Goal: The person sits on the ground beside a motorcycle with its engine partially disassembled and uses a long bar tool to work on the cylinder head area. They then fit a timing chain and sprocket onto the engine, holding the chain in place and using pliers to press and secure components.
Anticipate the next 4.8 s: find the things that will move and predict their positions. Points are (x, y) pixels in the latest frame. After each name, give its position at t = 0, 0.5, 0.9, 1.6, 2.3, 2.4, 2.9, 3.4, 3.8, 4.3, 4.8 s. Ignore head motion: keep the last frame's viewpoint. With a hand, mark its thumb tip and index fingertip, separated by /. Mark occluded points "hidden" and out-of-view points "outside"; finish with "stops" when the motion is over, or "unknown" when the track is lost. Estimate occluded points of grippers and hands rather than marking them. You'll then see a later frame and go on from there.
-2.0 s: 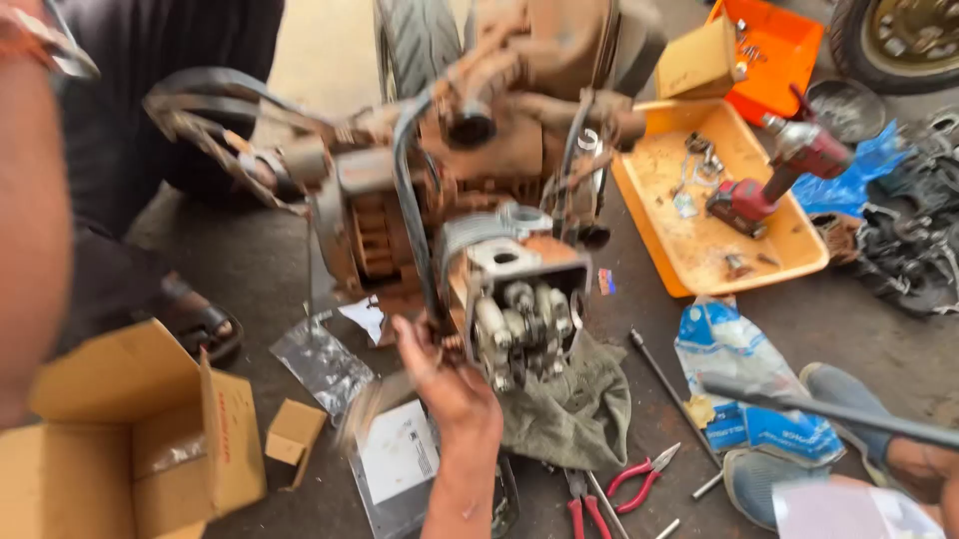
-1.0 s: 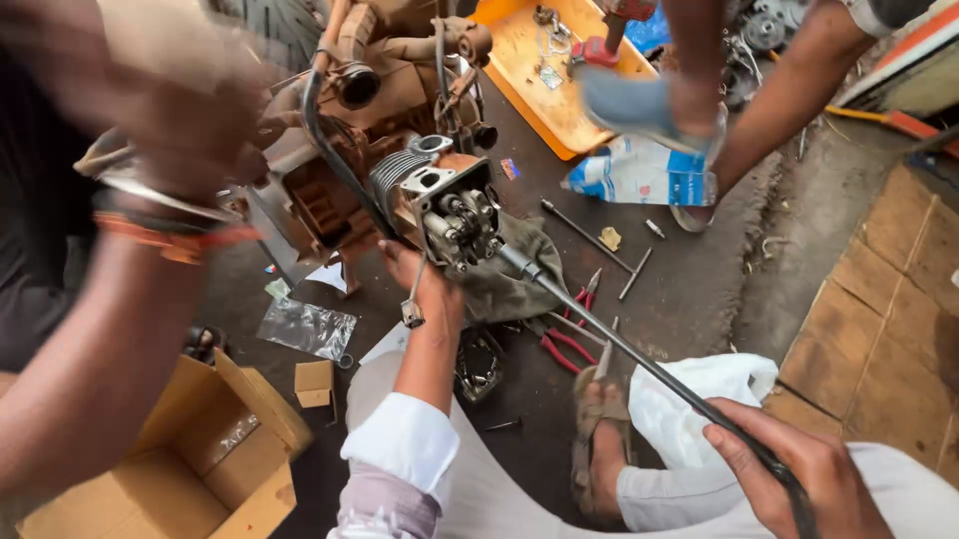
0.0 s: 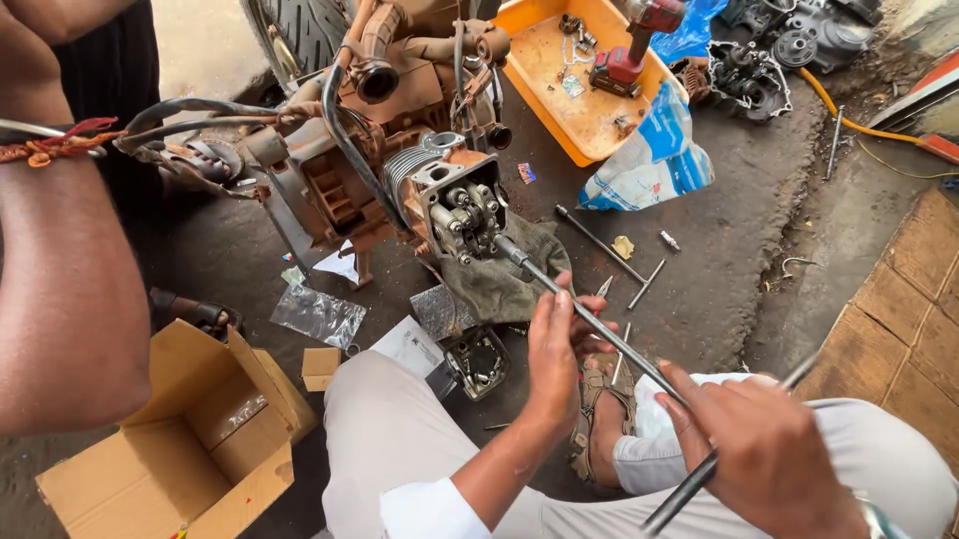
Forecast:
long T-handle socket wrench: (617, 344) (622, 336) (616, 332) (611, 331) (623, 323) (616, 345) (582, 341) (587, 320) (588, 326) (583, 321) (593, 332)
left hand: (558, 294)/(573, 275) (593, 312)/(621, 324) (597, 314)/(623, 329) (777, 450)/(776, 411) (817, 422)/(744, 360) (730, 476)/(713, 376) (620, 415)/(592, 348) (650, 481)/(695, 342) (661, 413)/(688, 303) (678, 515)/(692, 371) (621, 356)/(638, 317)
right hand: (679, 402)/(663, 359) (753, 434)/(766, 396) (659, 386)/(661, 358) (676, 414)/(689, 375) (699, 391)/(701, 388) (695, 427)/(697, 401) (634, 402)/(621, 355) (679, 363)/(670, 380) (704, 410)/(686, 372) (670, 382)/(690, 399) (658, 421)/(649, 369)

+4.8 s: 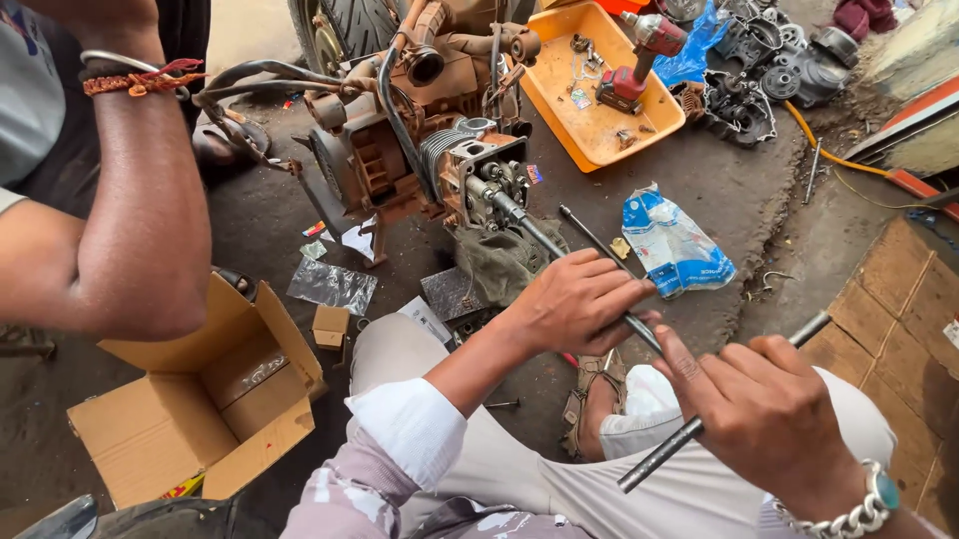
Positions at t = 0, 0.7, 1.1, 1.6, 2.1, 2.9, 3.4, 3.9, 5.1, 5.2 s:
long T-handle socket wrench: (607, 296) (609, 296) (602, 297) (633, 301) (622, 298) (635, 310) (636, 303) (644, 306) (588, 340) (589, 338)
left hand: (628, 324)/(645, 288) (717, 474)/(741, 403) (675, 466)/(726, 390) (746, 425)/(777, 382) (772, 389)/(774, 387) (661, 361)/(665, 322) (688, 412)/(707, 329) (760, 415)/(787, 363) (631, 476)/(671, 363) (627, 467)/(664, 363)
right hand: (662, 369)/(657, 323) (654, 350)/(643, 314) (637, 376)/(671, 388) (648, 366)/(679, 357) (653, 374)/(680, 345) (680, 363)/(687, 338) (691, 357)/(704, 352) (687, 376)/(716, 364) (629, 411)/(640, 387) (631, 405)/(640, 382)

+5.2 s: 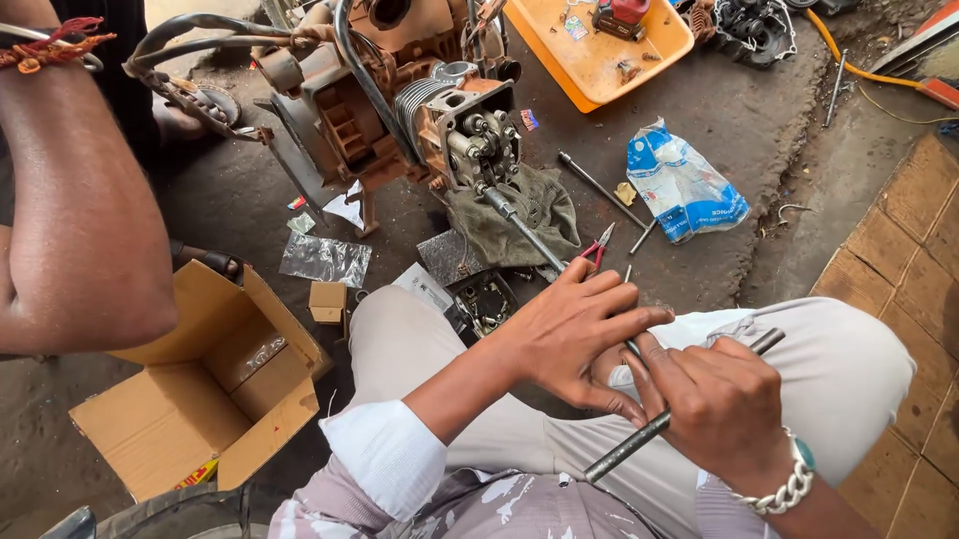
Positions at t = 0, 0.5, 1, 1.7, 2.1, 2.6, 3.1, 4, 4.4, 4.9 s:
long T-handle socket wrench: (584, 296) (584, 289) (590, 297) (588, 296) (602, 292) (600, 295) (598, 292) (633, 225) stops
left hand: (634, 428)/(666, 316) (656, 424)/(676, 330) (749, 381)/(731, 361) (637, 335)/(585, 307) (634, 330)/(633, 270) (725, 438)/(745, 341) (777, 369)/(705, 363) (679, 302)/(684, 235) (666, 273)/(685, 224) (660, 260)/(692, 211)
right hand: (634, 363)/(642, 338) (657, 360)/(658, 342) (684, 361)/(669, 333) (677, 370)/(639, 331) (670, 349)/(646, 305) (658, 365)/(686, 340) (662, 357)/(675, 327) (710, 274)/(687, 244) (738, 284)/(754, 237) (694, 257)/(708, 234)

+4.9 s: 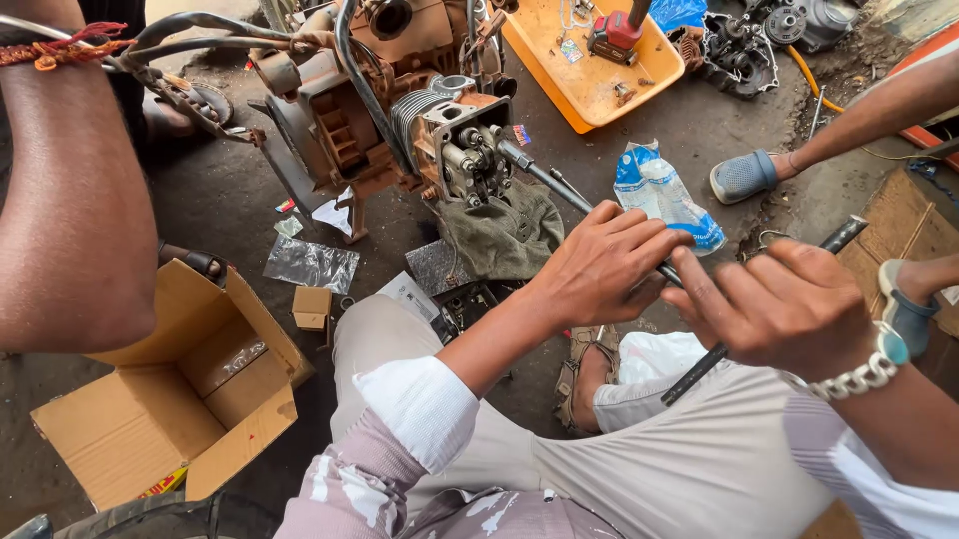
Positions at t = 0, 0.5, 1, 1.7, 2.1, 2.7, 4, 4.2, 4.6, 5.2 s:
left hand: (654, 285)/(690, 238) (660, 266)/(675, 217) (662, 235)/(651, 222) (701, 380)/(752, 273) (789, 394)/(820, 320) (847, 342)/(751, 301) (781, 401)/(818, 311) (767, 381)/(815, 307) (756, 389)/(826, 305) (752, 420)/(806, 293)
right hand: (689, 285)/(705, 263) (698, 260)/(695, 276) (728, 300)/(694, 259) (700, 299)/(719, 287) (702, 330)/(748, 321) (703, 328)/(723, 303) (717, 314)/(745, 305) (716, 323)/(744, 317) (710, 352)/(732, 300) (705, 340)/(725, 309)

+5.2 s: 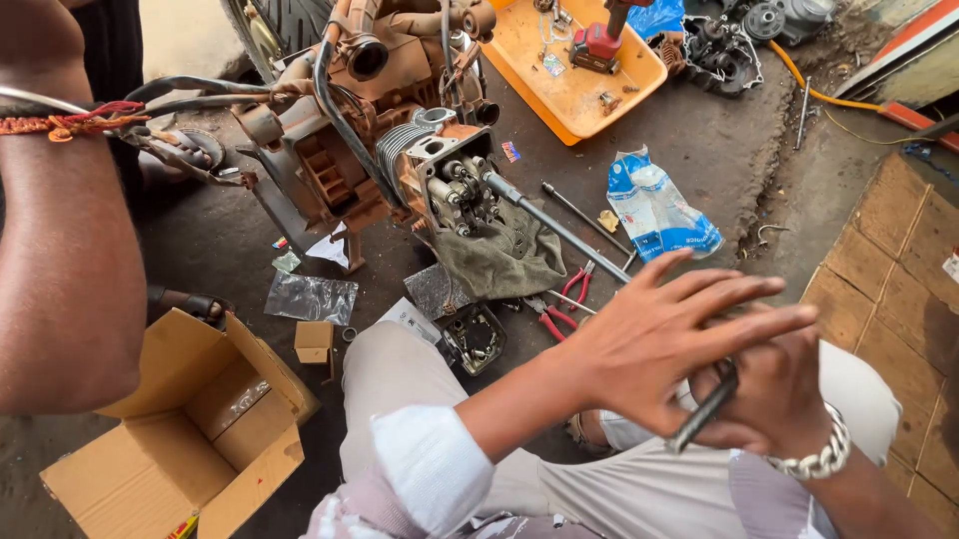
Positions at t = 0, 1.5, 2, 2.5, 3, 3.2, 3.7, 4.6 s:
long T-handle socket wrench: (617, 271) (575, 329) (579, 324) (572, 315) (629, 269) (628, 265) (619, 268) (620, 259)
left hand: (748, 441)/(789, 313) (690, 493)/(738, 424) (736, 468)/(728, 436) (750, 449)/(725, 365) (680, 354)/(661, 293) (686, 344)/(663, 287) (693, 394)/(716, 295) (770, 400)/(813, 337)
right hand: (700, 353)/(716, 322) (640, 420)/(655, 398) outside/(639, 519) (649, 519)/(658, 489) (697, 327)/(688, 292) (696, 318)/(687, 283) (697, 334)/(701, 320) (711, 341)/(734, 341)

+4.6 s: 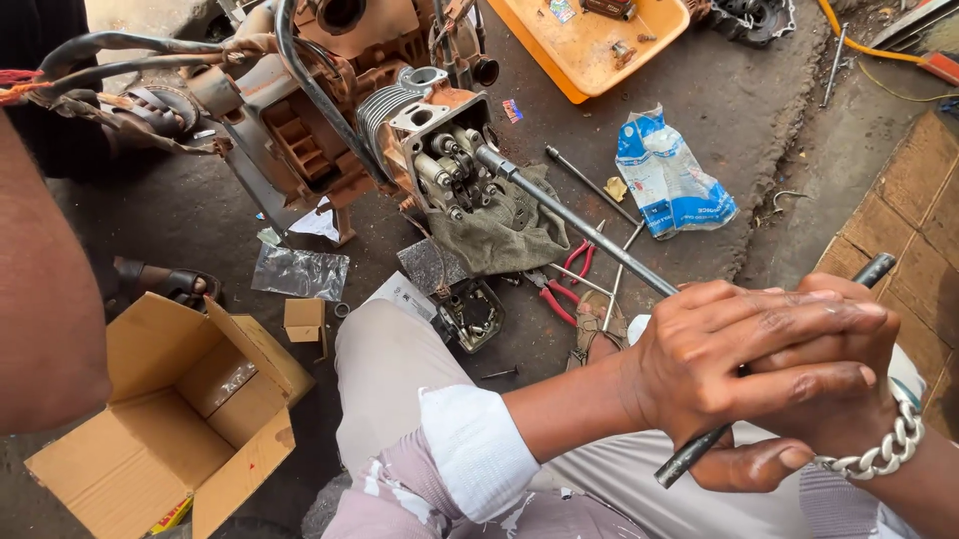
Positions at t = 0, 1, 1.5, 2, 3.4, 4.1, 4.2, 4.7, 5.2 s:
long T-handle socket wrench: (626, 260) (585, 336) (562, 310) (564, 313) (604, 331) (637, 318) (643, 311) stops
left hand: (798, 450)/(858, 376) (627, 401)/(626, 320) outside/(734, 465) outside/(788, 462) (714, 528)/(779, 388) (682, 411)/(717, 327) (706, 473)/(750, 365) (777, 453)/(806, 403) (786, 453)/(794, 409)
right hand: (728, 351)/(755, 353) (647, 400)/(647, 362) (673, 396)/(677, 386) (647, 428)/(700, 440) (676, 416)/(692, 394) (685, 375)/(699, 352) (692, 368)/(710, 349) (682, 382)/(719, 371) (668, 393)/(708, 366)

